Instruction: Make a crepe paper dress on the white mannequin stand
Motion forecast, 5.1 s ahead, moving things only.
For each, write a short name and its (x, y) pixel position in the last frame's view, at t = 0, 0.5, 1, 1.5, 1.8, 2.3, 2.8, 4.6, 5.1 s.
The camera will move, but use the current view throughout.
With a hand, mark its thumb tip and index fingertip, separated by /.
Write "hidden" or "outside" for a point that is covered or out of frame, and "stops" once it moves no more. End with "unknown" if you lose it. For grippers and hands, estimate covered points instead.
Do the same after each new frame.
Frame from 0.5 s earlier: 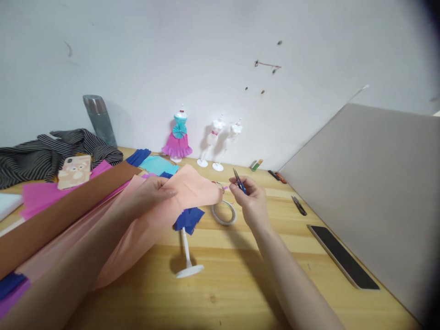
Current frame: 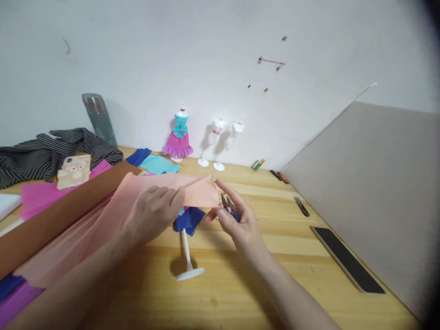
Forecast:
peach crepe paper sheet: (124, 213) (132, 218) (121, 221) (142, 240) (143, 241) (142, 240) (141, 233) (142, 229) (154, 224)
small blue-handled scissors: (230, 208) (220, 195) (238, 192) (224, 196) (219, 199) (218, 204) (221, 199) (246, 208) (252, 198)
left hand: (175, 196)/(183, 197) (206, 227)/(202, 221) (190, 196)/(188, 207) (186, 193)/(172, 201) (186, 192)/(176, 200) unknown
right hand: (217, 210)/(216, 181) (210, 200)/(211, 190) (220, 197)/(217, 189) (209, 204)/(208, 199) (209, 206)/(208, 201) (206, 211)/(209, 205) (209, 204)/(210, 199) (221, 209)/(219, 211) (227, 200)/(230, 206)

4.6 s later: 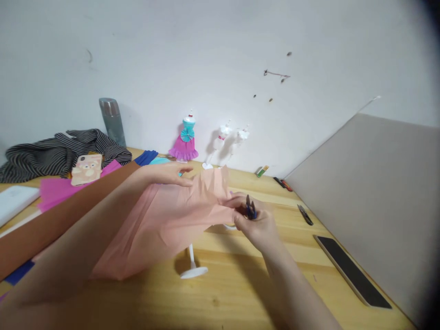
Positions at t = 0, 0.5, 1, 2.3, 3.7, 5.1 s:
peach crepe paper sheet: (151, 225) (163, 220) (159, 226) (159, 230) (156, 233) (155, 235)
small blue-handled scissors: (250, 209) (256, 201) (248, 193) (237, 195) (226, 205) (226, 208)
left hand: (190, 184)/(193, 176) (196, 184)/(187, 183) unknown
right hand: (226, 209)/(225, 212) (232, 201)/(234, 207) (226, 200)/(235, 205) (222, 206)/(220, 194) (216, 208)/(216, 202) (216, 211)/(223, 216)

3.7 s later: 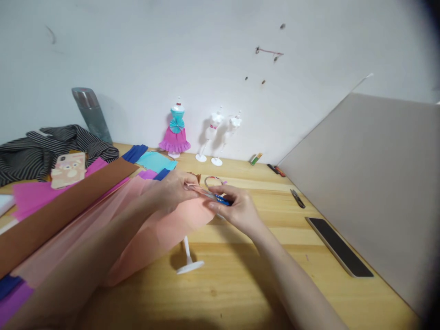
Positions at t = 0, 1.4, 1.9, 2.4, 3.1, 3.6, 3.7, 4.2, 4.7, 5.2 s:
peach crepe paper sheet: (146, 234) (145, 236) (149, 233) (148, 227) stops
small blue-handled scissors: (219, 198) (219, 201) (220, 199) (230, 192) (219, 196) (216, 200) stops
left hand: (200, 194)/(194, 196) (193, 203)/(191, 202) (196, 200)/(198, 200) (191, 183)/(196, 180) (184, 173)/(184, 175) (189, 176)/(184, 183) (188, 177)/(182, 184) (190, 177)/(179, 185) (189, 176)/(176, 184) (192, 179)/(186, 187)
right hand: (209, 202)/(209, 195) (209, 205)/(217, 210) (209, 202)/(216, 207) (218, 196)/(221, 200) (218, 196)/(217, 208) (214, 199)/(214, 210) stops

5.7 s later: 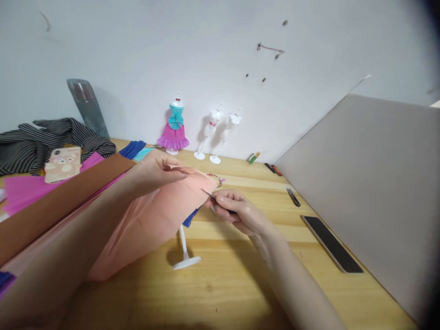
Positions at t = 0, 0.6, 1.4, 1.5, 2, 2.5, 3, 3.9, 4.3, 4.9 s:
right hand: (215, 196)/(207, 207) (214, 196)/(209, 208) (221, 198)/(213, 209) (219, 197)/(213, 209) (213, 198)/(214, 211) (209, 197)/(212, 210) (210, 198)/(215, 210) (211, 197)/(208, 209) (212, 198)/(215, 212) (215, 198)/(219, 206)

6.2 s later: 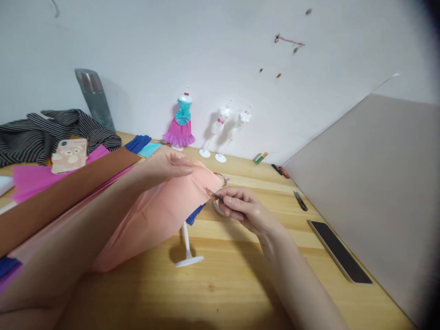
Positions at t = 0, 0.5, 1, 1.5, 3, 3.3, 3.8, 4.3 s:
left hand: (195, 172)/(202, 168) (193, 175)/(198, 178) (197, 178)/(192, 185) (197, 178)/(196, 184) (197, 177)/(190, 185) (195, 176)/(186, 185) (195, 177)/(190, 184) (198, 179)/(196, 185)
right hand: (223, 199)/(213, 200) (220, 197)/(224, 208) (218, 196)/(220, 207) (219, 194)/(225, 210) (219, 196)/(229, 209) (219, 197)/(229, 208) (218, 196)/(228, 208) (216, 196)/(221, 208)

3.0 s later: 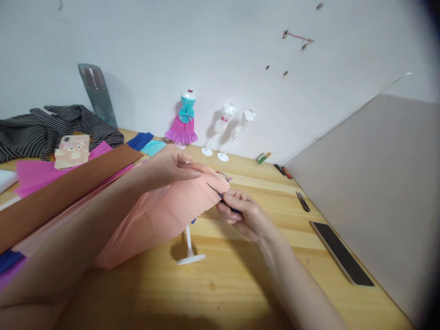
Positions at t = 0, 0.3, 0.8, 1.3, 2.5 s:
left hand: (201, 175)/(193, 183) (199, 174)/(189, 183) (198, 175)/(193, 182) (201, 177)/(200, 183) (202, 180)/(203, 186)

